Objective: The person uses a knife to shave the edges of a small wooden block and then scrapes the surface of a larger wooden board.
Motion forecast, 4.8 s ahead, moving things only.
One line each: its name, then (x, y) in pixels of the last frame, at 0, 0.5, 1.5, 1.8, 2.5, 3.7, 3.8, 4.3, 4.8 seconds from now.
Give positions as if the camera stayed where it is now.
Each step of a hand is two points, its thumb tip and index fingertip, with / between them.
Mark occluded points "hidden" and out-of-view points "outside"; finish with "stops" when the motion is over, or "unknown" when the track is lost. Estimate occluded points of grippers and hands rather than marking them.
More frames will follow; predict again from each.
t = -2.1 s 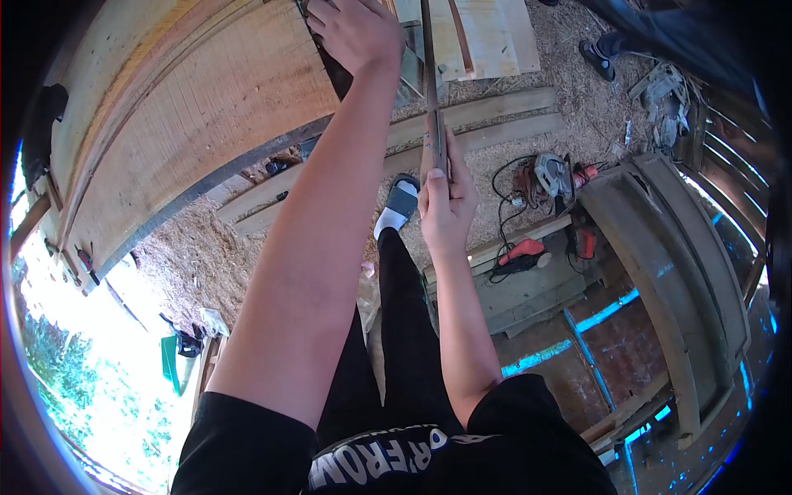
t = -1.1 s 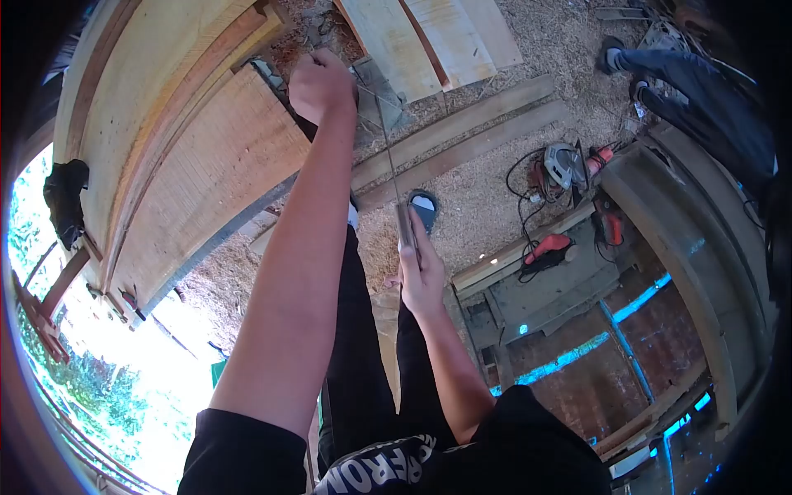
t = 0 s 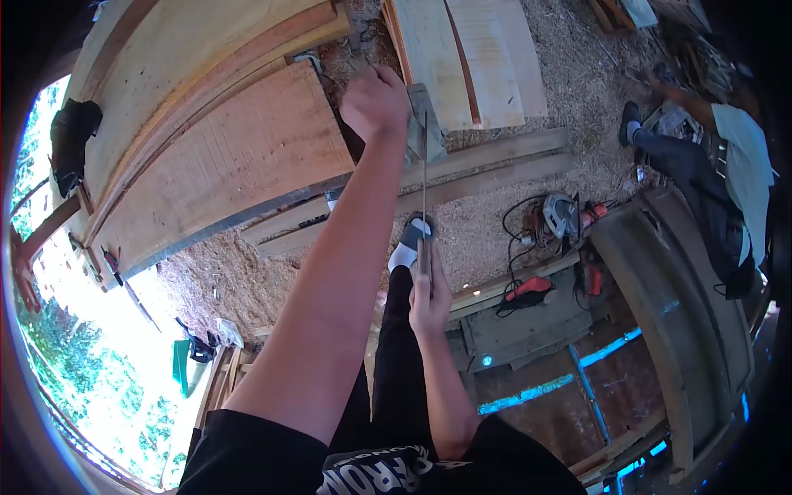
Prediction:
hand saw with wooden handle: (424, 223) (421, 193) (416, 216) (420, 176) (424, 162) (423, 189) (420, 222) (426, 191) (422, 172)
right hand: (426, 269)/(435, 241) (420, 249)/(433, 223) (411, 260)/(421, 235) (417, 230)/(432, 205) (419, 211)/(436, 185) (418, 238)/(436, 211) (417, 271)/(432, 243) (421, 237)/(439, 209) (417, 226)/(433, 199)

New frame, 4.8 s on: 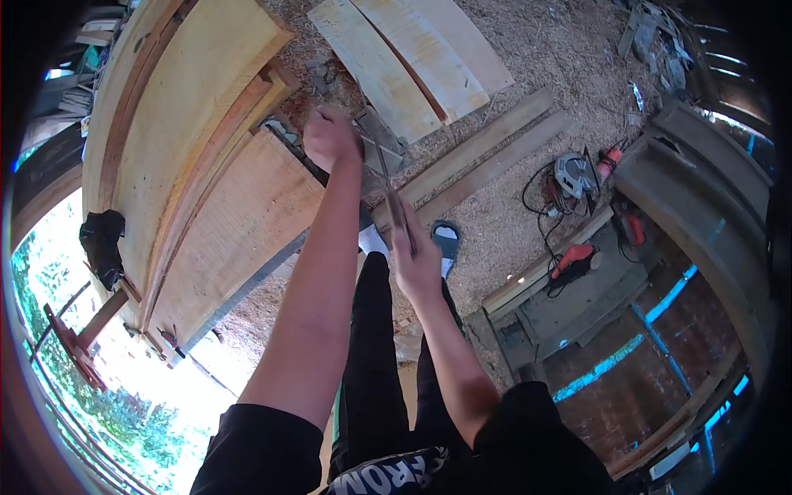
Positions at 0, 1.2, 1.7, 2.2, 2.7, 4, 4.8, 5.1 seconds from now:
hand saw with wooden handle: (387, 184) (401, 230) (393, 210) (388, 194) (401, 234) (420, 258) (439, 221) (430, 215)
small wooden block: (368, 151) (368, 153) (368, 151) (367, 149) (370, 151) (372, 135) (362, 145) (373, 159)
left hand: (321, 108)/(327, 122) (322, 106)/(326, 119) (321, 107)/(326, 120) (320, 106)/(326, 119) (319, 106)/(326, 120) (316, 92)/(327, 104) (362, 158)/(363, 130) (366, 170)/(368, 145)
right hand: (397, 234)/(407, 204) (409, 279)/(424, 247) (400, 255)/(412, 227) (396, 250)/(410, 221) (406, 282)/(415, 255) (429, 308)/(436, 283) (444, 284)/(453, 256) (436, 277)/(445, 249)

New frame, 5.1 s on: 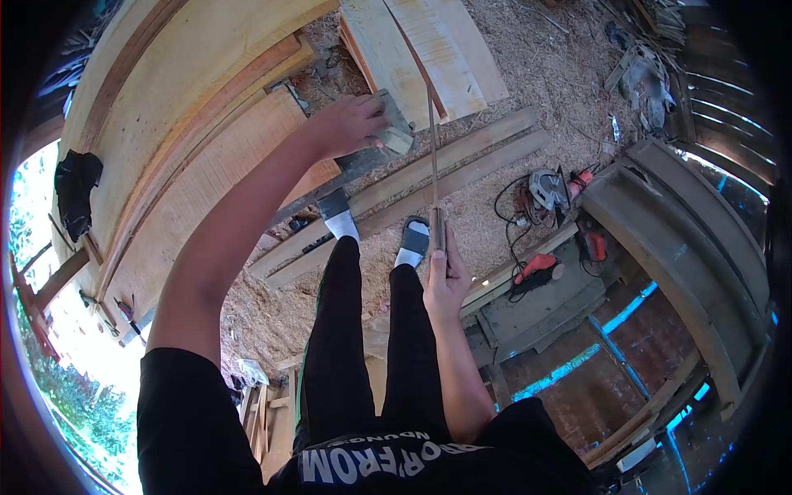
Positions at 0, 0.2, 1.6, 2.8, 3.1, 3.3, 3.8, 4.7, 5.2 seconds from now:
hand saw with wooden handle: (436, 193) (434, 187) (431, 164) (414, 169) (410, 174) (414, 183) (414, 162) (411, 191) (448, 173)
left hand: (380, 144)/(386, 122) (382, 139)/(386, 121) (385, 146)/(393, 127) (392, 82)/(376, 79) (391, 84)/(376, 89) (389, 84)/(379, 88) stops
right hand: (436, 251)/(444, 228) (436, 246)/(445, 222) (433, 222)/(443, 194) (417, 222)/(425, 198) (408, 230)/(418, 205) (418, 234)/(424, 209) (421, 211)/(424, 189) (415, 241)/(422, 218) (447, 229)/(451, 207)

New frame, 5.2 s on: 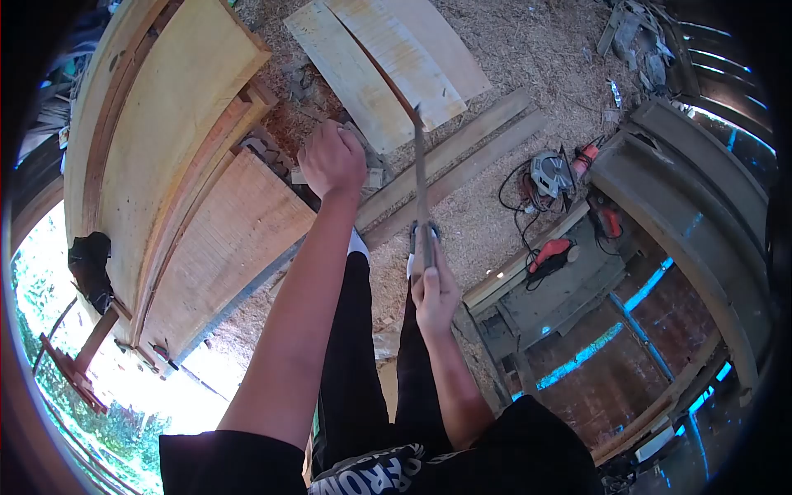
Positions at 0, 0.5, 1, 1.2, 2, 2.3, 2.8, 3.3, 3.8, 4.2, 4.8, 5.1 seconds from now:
hand saw with wooden handle: (422, 208) (434, 227) (423, 234) (411, 232) (382, 219) (390, 217) (386, 218) (385, 214) (385, 190) (382, 196) (387, 204) (383, 205)
small wooden block: (342, 177) (339, 185) (350, 197) (342, 191) (360, 168) (366, 167) (372, 165) (373, 163) (369, 155) (372, 161) stops
left hand: (341, 129)/(338, 132) (349, 159)/(346, 140) (341, 209)/(354, 189) (336, 196)/(351, 184) (342, 125)/(335, 113) (346, 123)/(343, 108) (327, 111)/(324, 107) (312, 115)/(314, 122) (317, 110)/(320, 120) (325, 114)/(323, 121) stops
right hand: (427, 268)/(430, 242) (437, 285)/(446, 258) (430, 289)/(436, 262) (419, 288)/(426, 260) (392, 283)/(404, 246) (397, 285)/(413, 247) (389, 308)/(418, 255) (382, 304)/(396, 304) (406, 272)/(402, 299) (386, 270)/(389, 297) (395, 278)/(389, 310) (398, 273)/(390, 318)

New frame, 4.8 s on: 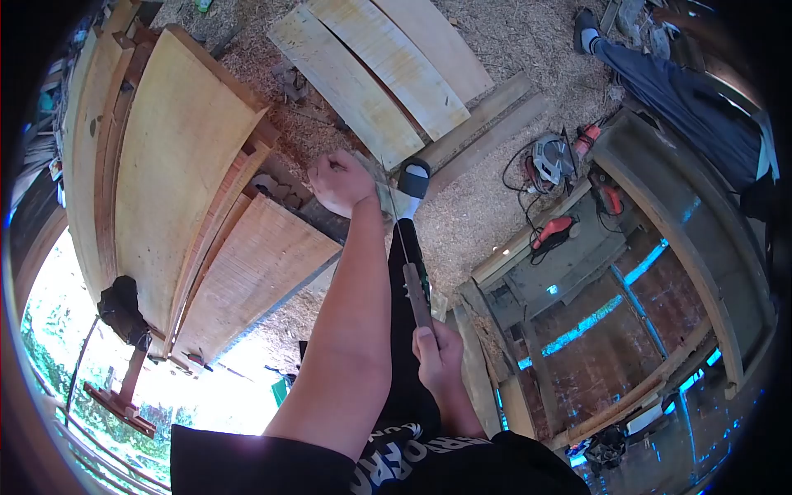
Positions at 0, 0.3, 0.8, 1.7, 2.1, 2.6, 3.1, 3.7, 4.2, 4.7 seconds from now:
hand saw with wooden handle: (406, 256) (403, 257) (403, 229) (405, 248) (403, 254) (398, 223) (401, 236) (396, 210) (405, 254) (403, 233)
right hand: (419, 322)/(415, 344) (421, 318)/(416, 348) (422, 278)/(415, 314) (427, 299)/(414, 331) (418, 311)/(411, 342) (415, 273)/(408, 306) (420, 287)/(404, 317) (406, 255)/(394, 284) (426, 314)/(410, 344) (415, 280)/(402, 310)

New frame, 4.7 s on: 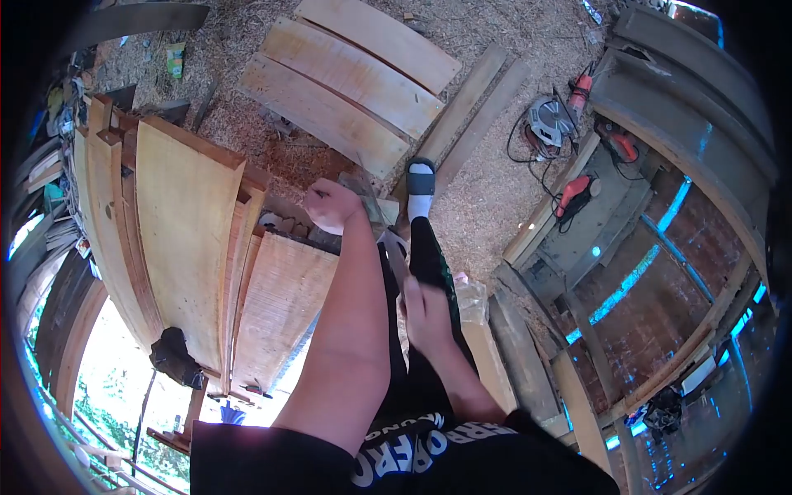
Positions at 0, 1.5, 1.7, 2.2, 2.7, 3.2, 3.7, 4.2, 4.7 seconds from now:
hand saw with wooden handle: (389, 239) (390, 236) (403, 277) (390, 248) (402, 273) (382, 233) (400, 266) (391, 248) (398, 258)
right hand: (407, 281)/(405, 310) (407, 281)/(401, 307) (420, 324)/(417, 348) (404, 291)/(405, 321) (418, 313)/(417, 340) (395, 280)/(390, 310) (425, 317)/(423, 346) (409, 297)/(411, 319) (420, 308)/(419, 336)

